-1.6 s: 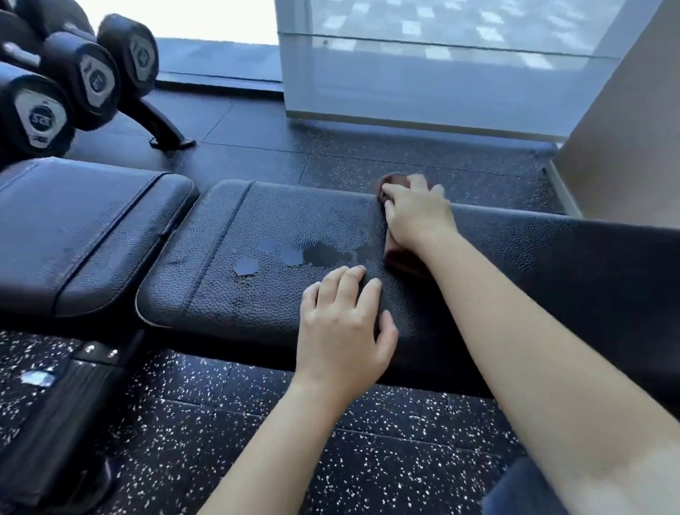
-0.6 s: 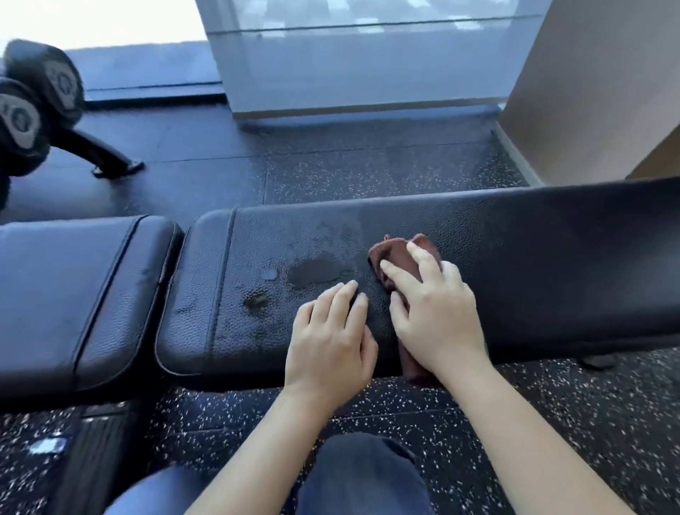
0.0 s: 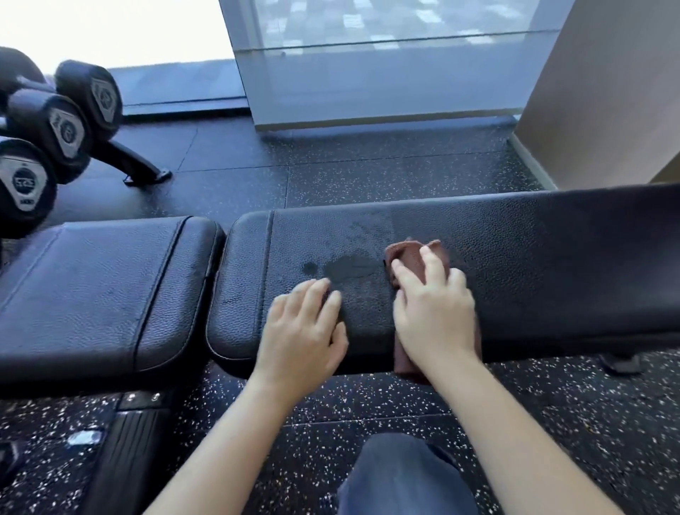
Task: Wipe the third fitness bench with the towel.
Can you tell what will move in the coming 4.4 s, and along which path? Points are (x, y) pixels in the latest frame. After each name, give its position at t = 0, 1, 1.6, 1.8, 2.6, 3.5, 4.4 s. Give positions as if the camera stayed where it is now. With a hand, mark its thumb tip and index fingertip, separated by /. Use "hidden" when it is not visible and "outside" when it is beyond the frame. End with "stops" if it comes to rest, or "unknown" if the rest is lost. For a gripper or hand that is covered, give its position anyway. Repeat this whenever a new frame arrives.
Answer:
brown towel: (420, 281) (371, 236) (346, 260) (336, 286) (332, 277) (291, 275) (256, 269)
left hand: (338, 320)/(330, 298) (330, 327)/(325, 303) (288, 335)/(280, 308) (281, 336)/(276, 308) (282, 336)/(279, 305) (197, 330)/(195, 301) (196, 330)/(196, 304)
right hand: (403, 291)/(398, 263) (362, 208)/(355, 193) (331, 232)/(326, 214) (321, 282)/(318, 256) (318, 250)/(312, 229) (277, 259)/(275, 238) (240, 244)/(239, 226)

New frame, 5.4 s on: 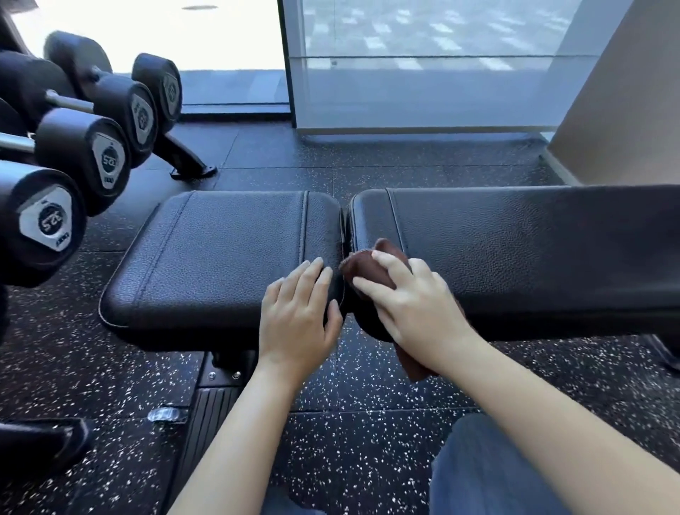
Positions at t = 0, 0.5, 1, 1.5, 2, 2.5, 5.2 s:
brown towel: (385, 287) (442, 277) (620, 272) outside outside outside (659, 309)
left hand: (331, 297)/(324, 275) (348, 300)/(339, 279) (574, 293)/(585, 259) outside outside outside (525, 309)/(517, 267)
right hand: (379, 303)/(362, 283) (442, 292)/(427, 268) (611, 274)/(604, 253) outside outside outside (659, 311)/outside

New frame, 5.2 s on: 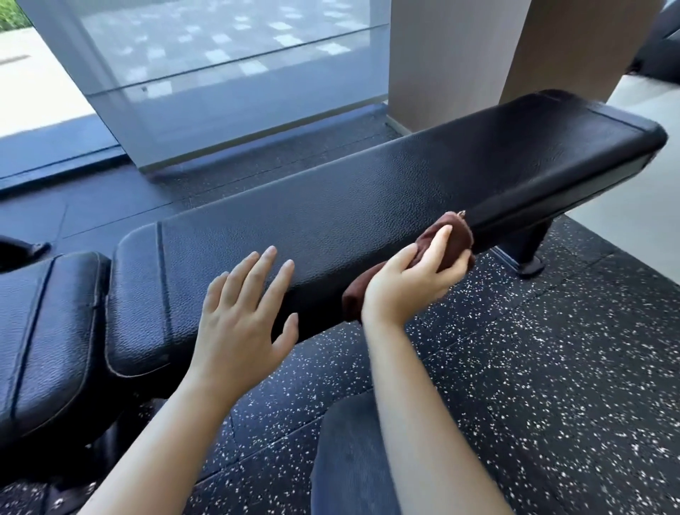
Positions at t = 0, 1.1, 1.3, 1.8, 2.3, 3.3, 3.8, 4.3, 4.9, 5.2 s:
brown towel: (420, 255) (271, 286) (195, 321) (146, 334) (67, 342) (67, 306) (51, 281) (40, 293) outside (9, 301)
left hand: (290, 309)/(280, 265) (139, 389)/(124, 339) (81, 406)/(72, 355) (27, 410)/(26, 360) outside outside outside outside outside outside
right hand: (423, 256)/(452, 216) (254, 293)/(254, 264) (171, 335)/(175, 302) (119, 344)/(123, 313) (23, 350)/(14, 305) (35, 306)/(31, 275) outside (2, 292)/outside outside outside

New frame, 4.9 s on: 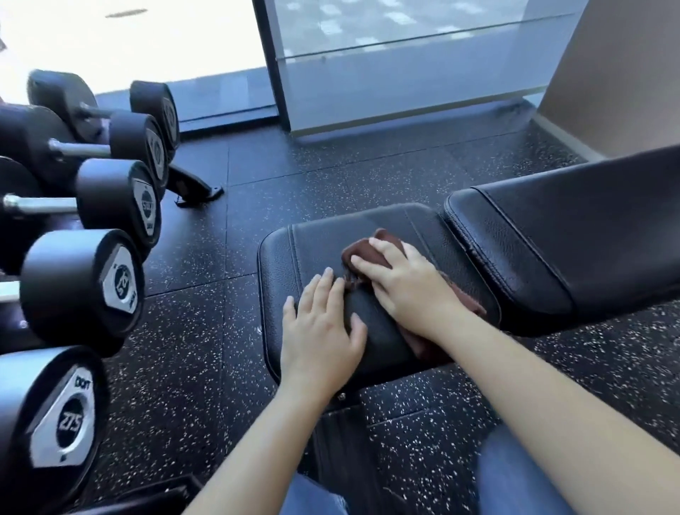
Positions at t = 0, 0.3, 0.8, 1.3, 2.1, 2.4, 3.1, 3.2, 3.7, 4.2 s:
brown towel: (398, 281) (385, 234) (356, 239) (361, 292) (311, 278) (287, 294) (285, 342) (311, 334) (432, 305) (427, 301)
left hand: (356, 312)/(340, 276) (355, 313)/(331, 277) (347, 311)/(320, 293) (329, 331)/(317, 302) (294, 360)/(277, 331) (272, 359)/(263, 336) (232, 387)/(232, 358) (262, 379)/(261, 348) (389, 326)/(377, 298) (393, 325)/(372, 295)
right hand: (371, 280)/(352, 255) (363, 226)/(350, 206) (329, 228)/(316, 213) (332, 294)/(319, 252) (281, 260)/(273, 238) (264, 284)/(256, 264) (270, 362)/(258, 335) (313, 357)/(297, 331) (427, 330)/(411, 299) (420, 325)/(404, 294)

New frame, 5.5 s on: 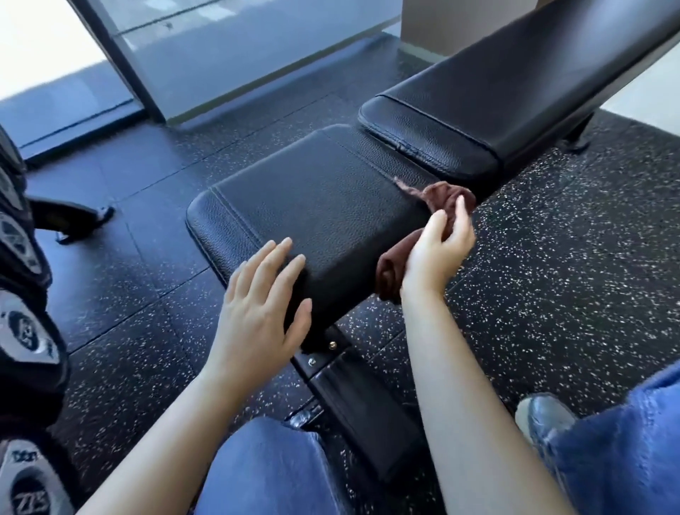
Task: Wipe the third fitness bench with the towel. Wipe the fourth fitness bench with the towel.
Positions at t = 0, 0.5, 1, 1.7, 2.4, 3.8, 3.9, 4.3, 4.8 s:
brown towel: (420, 236) (407, 224) (389, 206) (351, 161) hidden outside outside outside outside
left hand: (304, 294)/(296, 259) (260, 313)/(257, 266) (310, 263)/(295, 216) (282, 239)/(250, 231) unknown

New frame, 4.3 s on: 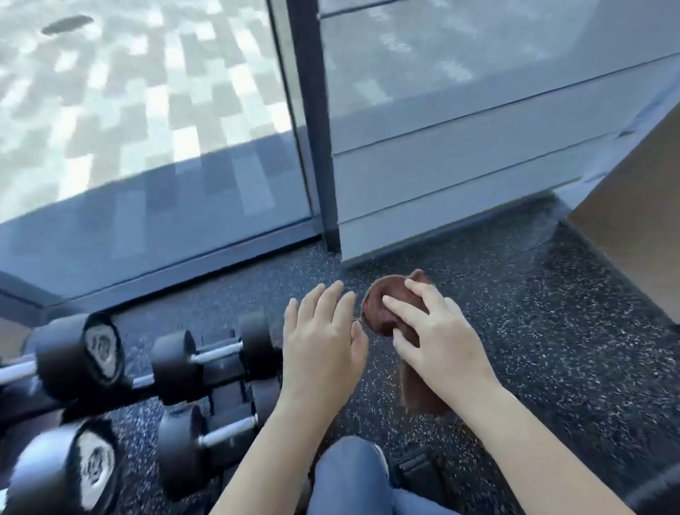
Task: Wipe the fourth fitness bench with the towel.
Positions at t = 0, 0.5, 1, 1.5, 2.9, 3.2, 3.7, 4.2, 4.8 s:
brown towel: (406, 329) (526, 271) (672, 339) outside outside outside outside outside hidden
left hand: (350, 336)/(346, 303) (467, 250)/(477, 228) (603, 297)/(621, 283) outside outside outside outside stops
right hand: (393, 335)/(384, 301) (513, 265)/(523, 238) (663, 329)/outside outside outside outside outside outside unknown

